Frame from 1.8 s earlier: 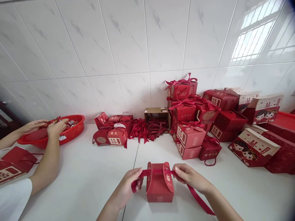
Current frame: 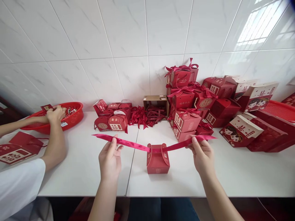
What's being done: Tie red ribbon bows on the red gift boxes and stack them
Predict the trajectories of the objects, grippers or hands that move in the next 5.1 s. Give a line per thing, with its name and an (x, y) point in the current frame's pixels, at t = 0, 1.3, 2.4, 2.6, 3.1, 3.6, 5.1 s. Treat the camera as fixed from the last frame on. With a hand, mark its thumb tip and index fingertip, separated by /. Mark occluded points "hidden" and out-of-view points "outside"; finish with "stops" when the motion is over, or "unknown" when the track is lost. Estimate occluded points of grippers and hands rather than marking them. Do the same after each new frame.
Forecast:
red satin ribbon: (158, 150) (156, 136) (157, 153) (157, 153) (157, 152) (155, 153) (160, 157)
left hand: (115, 137)/(116, 136) (154, 133)/(154, 128) (130, 156)/(130, 154) (145, 151)/(145, 144) (155, 157)/(156, 147) (141, 151)/(142, 157) (145, 155)/(147, 156)
right hand: (193, 138)/(190, 138) (161, 132)/(154, 135) (186, 148)/(185, 145) (167, 156)/(165, 144) (160, 158)/(157, 147) (173, 158)/(180, 160) (176, 162)/(179, 162)

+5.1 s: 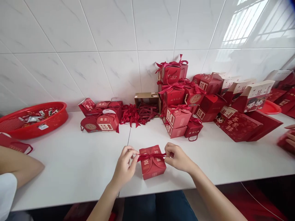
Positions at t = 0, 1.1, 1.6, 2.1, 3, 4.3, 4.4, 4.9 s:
small red gift box: (152, 162) (158, 165) (206, 116) (199, 120) stops
red satin ribbon: (152, 156) (158, 158) (212, 108) (201, 110) stops
red gift box with rope handles: (107, 122) (107, 122) (107, 122) (107, 122) (118, 128) (155, 152) stops
left hand: (136, 155)/(138, 156) (144, 160)/(145, 156) (143, 168)/(139, 155) (138, 163)/(135, 153) (119, 135)/(108, 128) (133, 175)/(137, 166) (130, 175)/(135, 166) (134, 174)/(135, 169)
right hand: (168, 159)/(171, 159) (163, 184)/(164, 148) (204, 122)/(210, 109) (199, 129)/(214, 119) (190, 151)/(195, 144) (184, 161)/(181, 153) stops

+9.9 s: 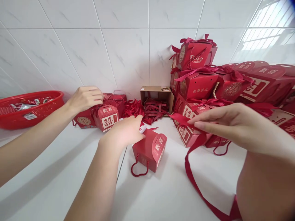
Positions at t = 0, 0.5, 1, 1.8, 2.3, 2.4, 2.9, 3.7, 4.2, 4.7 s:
red gift box with rope handles: (150, 150) (148, 153) (146, 156) (146, 154) (152, 150) (152, 150) (157, 153) (158, 153) (158, 153) (160, 161)
red satin ribbon: (189, 163) (178, 168) (177, 171) (171, 169) (163, 167) (165, 166) (171, 168) (171, 168) (171, 168) (176, 170)
right hand: (195, 127)/(190, 126) (176, 144)/(185, 153) (169, 146)/(174, 155) (163, 127)/(158, 127) (174, 112)/(172, 121) (163, 120)/(162, 126) (154, 129)/(156, 136) (154, 129)/(156, 136) (154, 131)/(157, 137) (152, 140)/(154, 147)

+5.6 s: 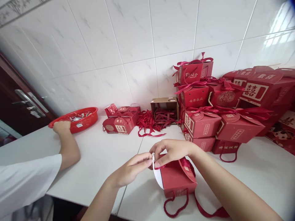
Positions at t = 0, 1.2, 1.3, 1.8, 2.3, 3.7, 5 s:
red satin ribbon: (187, 166) (172, 160) (173, 162) (179, 167) (179, 163) (176, 161) (167, 158)
left hand: (155, 160)/(154, 169) (127, 165)/(125, 167) (133, 159)/(133, 158) (166, 162)/(161, 169) (164, 158)/(153, 168) (152, 167)/(151, 153) (151, 111)/(160, 111)
right hand: (156, 168)/(158, 170) (191, 164)/(192, 162) (191, 167)/(194, 167) (192, 165)/(196, 165) (195, 164)/(198, 165) (196, 166)/(190, 164) (206, 125)/(213, 141)

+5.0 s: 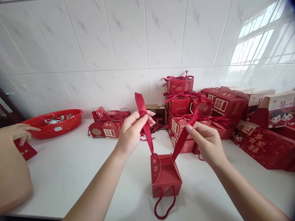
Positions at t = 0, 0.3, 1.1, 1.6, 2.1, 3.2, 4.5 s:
red satin ribbon: (159, 152) (163, 154) (164, 154) (164, 139) (167, 132) (164, 162) (160, 166)
left hand: (148, 115)/(155, 115) (148, 117)/(157, 121) (154, 120)/(157, 114) (160, 119)/(151, 99) (165, 132)/(159, 110) (143, 164)/(143, 161) (147, 178)/(150, 183)
right hand: (187, 127)/(192, 139) (190, 123)/(193, 134) (182, 118)/(184, 129) (172, 118)/(170, 119) (173, 129)/(165, 132) (187, 160)/(184, 153) (182, 159)/(186, 169)

